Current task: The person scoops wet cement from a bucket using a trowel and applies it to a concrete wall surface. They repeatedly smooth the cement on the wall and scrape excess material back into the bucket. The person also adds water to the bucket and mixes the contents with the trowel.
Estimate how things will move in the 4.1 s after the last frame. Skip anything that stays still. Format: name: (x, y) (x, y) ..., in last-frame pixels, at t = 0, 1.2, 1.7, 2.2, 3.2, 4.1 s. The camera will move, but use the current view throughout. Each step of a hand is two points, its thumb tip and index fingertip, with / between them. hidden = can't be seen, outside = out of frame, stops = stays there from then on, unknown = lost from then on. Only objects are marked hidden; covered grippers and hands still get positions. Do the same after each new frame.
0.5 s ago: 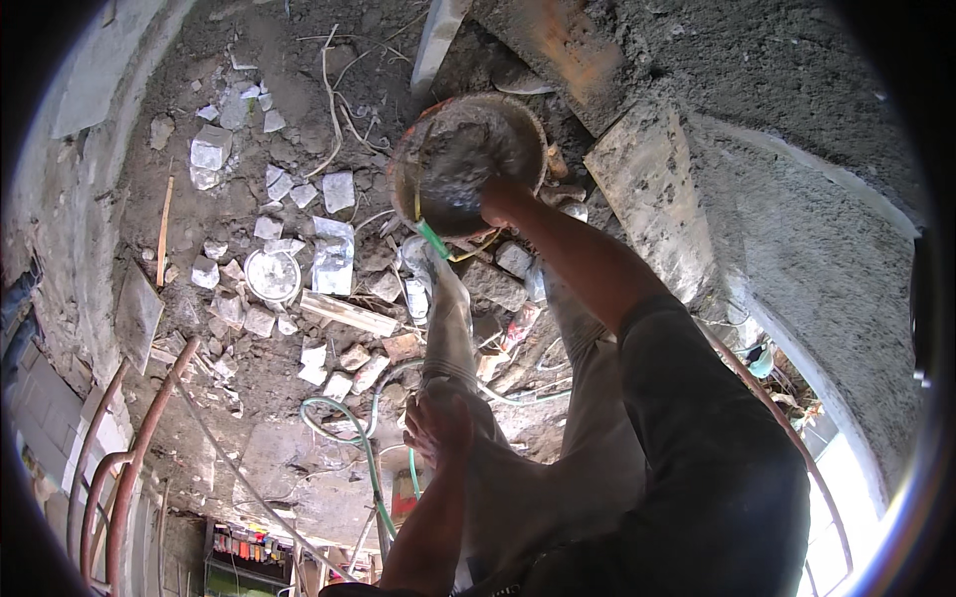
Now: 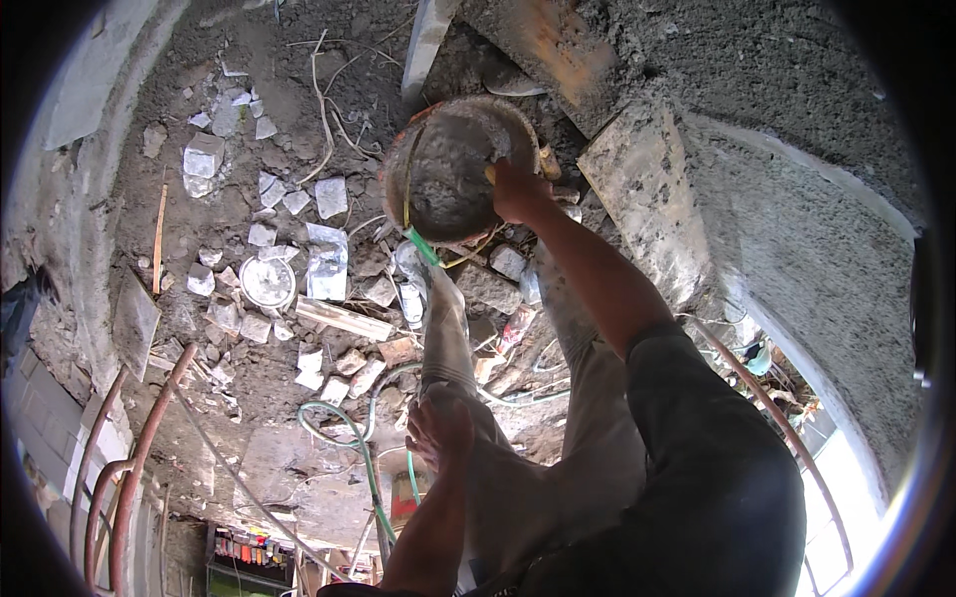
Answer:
cement trowel with wooden handle: (475, 167) (440, 140) (480, 166) (484, 162) (470, 135) (506, 177)
left hand: (457, 403)/(427, 400) (468, 403)/(434, 399) (497, 384)/(465, 385) (528, 364)/(487, 365) (519, 367)/(478, 365) (474, 383)/(443, 379)
right hand: (492, 195)/(497, 180) (468, 182)/(465, 159) (527, 171)/(516, 162) (491, 214)/(498, 219) (506, 179)/(502, 156) (543, 208)/(543, 183)

